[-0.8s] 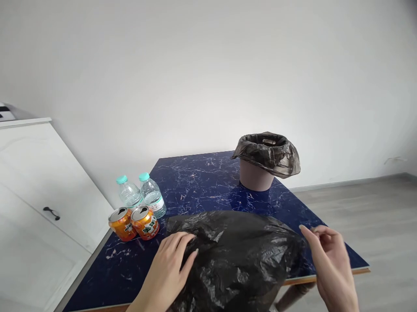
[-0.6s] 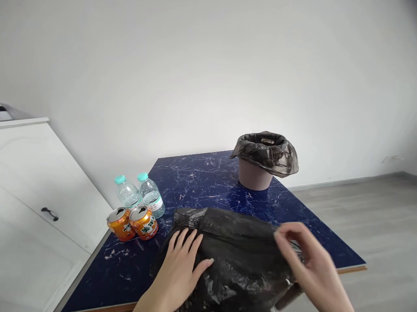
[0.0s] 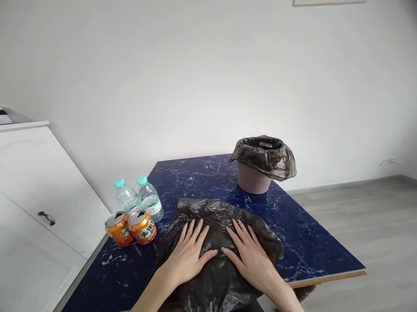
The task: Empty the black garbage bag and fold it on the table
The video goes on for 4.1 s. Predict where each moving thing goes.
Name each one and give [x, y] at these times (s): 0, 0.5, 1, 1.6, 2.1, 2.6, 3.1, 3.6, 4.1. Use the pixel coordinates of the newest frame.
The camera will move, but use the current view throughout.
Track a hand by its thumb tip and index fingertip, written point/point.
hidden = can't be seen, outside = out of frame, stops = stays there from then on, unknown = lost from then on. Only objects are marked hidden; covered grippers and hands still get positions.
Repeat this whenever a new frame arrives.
left hand: [213, 252]/[212, 226] [212, 264]/[216, 235] [200, 250]/[202, 226] [198, 250]/[200, 225] unknown
right hand: [225, 249]/[227, 226] [225, 251]/[225, 227] [228, 248]/[230, 227] [234, 243]/[237, 223] [266, 297]/[255, 255] [283, 264]/[274, 261] [266, 238]/[272, 249] [249, 243]/[245, 231] [229, 254]/[229, 230]

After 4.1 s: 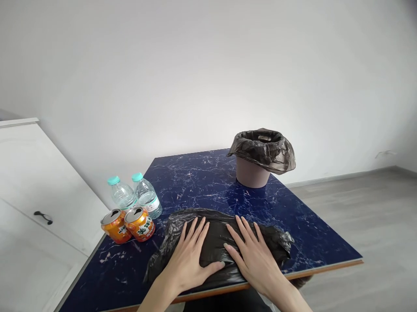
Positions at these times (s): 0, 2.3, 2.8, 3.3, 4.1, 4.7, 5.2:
black garbage bag: [218, 250] [268, 249] [272, 246] [253, 237] [208, 198] [207, 194] [207, 194]
small mauve trash bin with liner: [257, 159] [257, 159] [257, 159] [257, 159] [254, 158] [267, 171] [277, 181]
left hand: [218, 264]/[212, 222] [256, 261]/[265, 247] [260, 269]/[274, 235] [252, 258]/[257, 222] [217, 231]/[212, 210] [209, 219]/[204, 208] [199, 211]/[199, 202]
right hand: [228, 249]/[227, 225] [331, 284]/[364, 259] [243, 248]/[245, 220] unknown

